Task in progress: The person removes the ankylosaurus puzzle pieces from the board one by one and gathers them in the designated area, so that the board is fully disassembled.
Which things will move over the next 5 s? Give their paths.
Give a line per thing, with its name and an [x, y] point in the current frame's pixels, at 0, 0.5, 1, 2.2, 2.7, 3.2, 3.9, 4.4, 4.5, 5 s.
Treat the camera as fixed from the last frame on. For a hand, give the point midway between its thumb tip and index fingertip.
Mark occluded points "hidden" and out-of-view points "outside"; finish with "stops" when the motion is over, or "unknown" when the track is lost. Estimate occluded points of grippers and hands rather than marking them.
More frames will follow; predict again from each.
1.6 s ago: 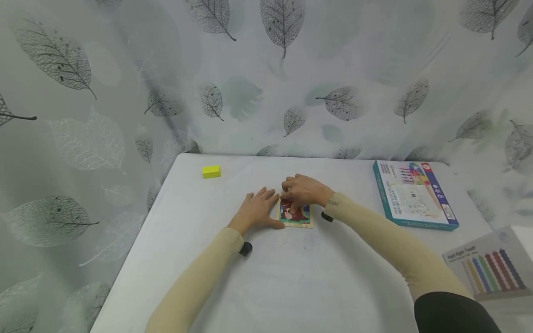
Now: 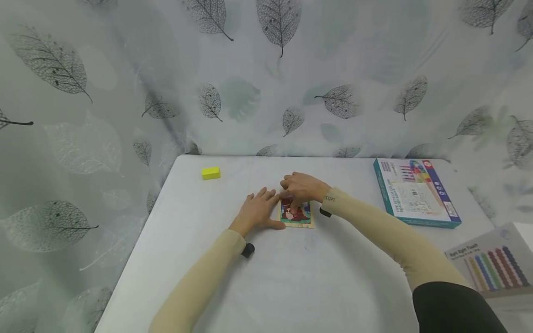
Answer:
pink and red corner puzzle piece: hidden hidden [285, 200] [289, 199] [294, 188] [316, 188] [322, 199] stops
right hand: [288, 208] [286, 207] [287, 207] [290, 201] [294, 189] [314, 185] [322, 196] stops

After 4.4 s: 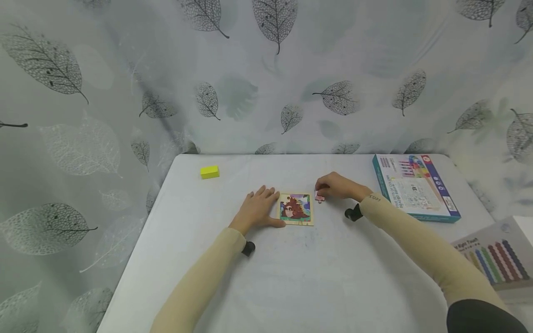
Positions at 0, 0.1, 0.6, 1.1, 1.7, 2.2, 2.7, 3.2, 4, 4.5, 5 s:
purple and red edge puzzle piece: [296, 200] [296, 200] [296, 200] [296, 200] [296, 200] [296, 200] [293, 200] [292, 199] [292, 199] [302, 195] [322, 196]
right hand: [319, 193] [319, 194] [319, 193] [317, 193] [306, 193] [290, 202] [291, 202] [290, 202] [291, 201] [302, 193] [323, 195]

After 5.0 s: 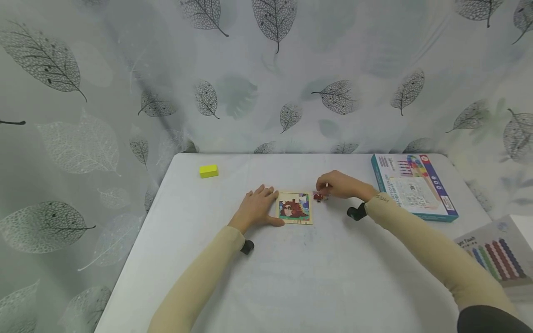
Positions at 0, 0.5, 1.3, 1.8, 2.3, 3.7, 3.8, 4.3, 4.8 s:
purple and red edge puzzle piece: [321, 195] [332, 196] [330, 196] hidden hidden hidden hidden hidden hidden
right hand: [322, 194] [333, 193] [332, 191] [316, 194] [302, 203] stops

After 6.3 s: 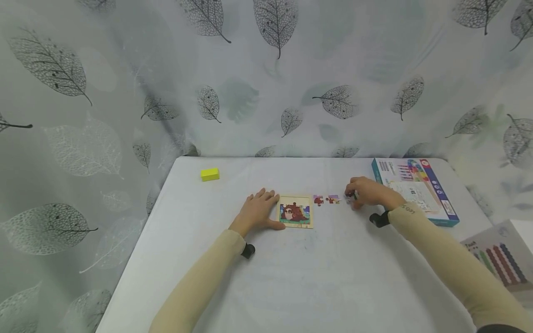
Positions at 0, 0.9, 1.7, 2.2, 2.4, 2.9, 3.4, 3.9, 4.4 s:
right hand: [350, 202] [346, 201] [292, 209] [286, 212] [286, 212] [286, 211] [286, 209] [293, 203] [289, 210]

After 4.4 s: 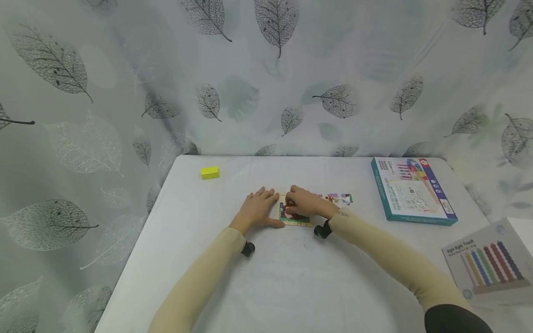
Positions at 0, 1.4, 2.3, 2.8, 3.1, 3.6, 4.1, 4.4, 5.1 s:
blue and red edge puzzle piece: [285, 208] [320, 208] [320, 208] hidden hidden hidden hidden hidden hidden
right hand: [289, 208] [324, 209] [323, 207] [314, 205] [299, 208] [291, 209] [292, 209] [292, 212] [293, 217]

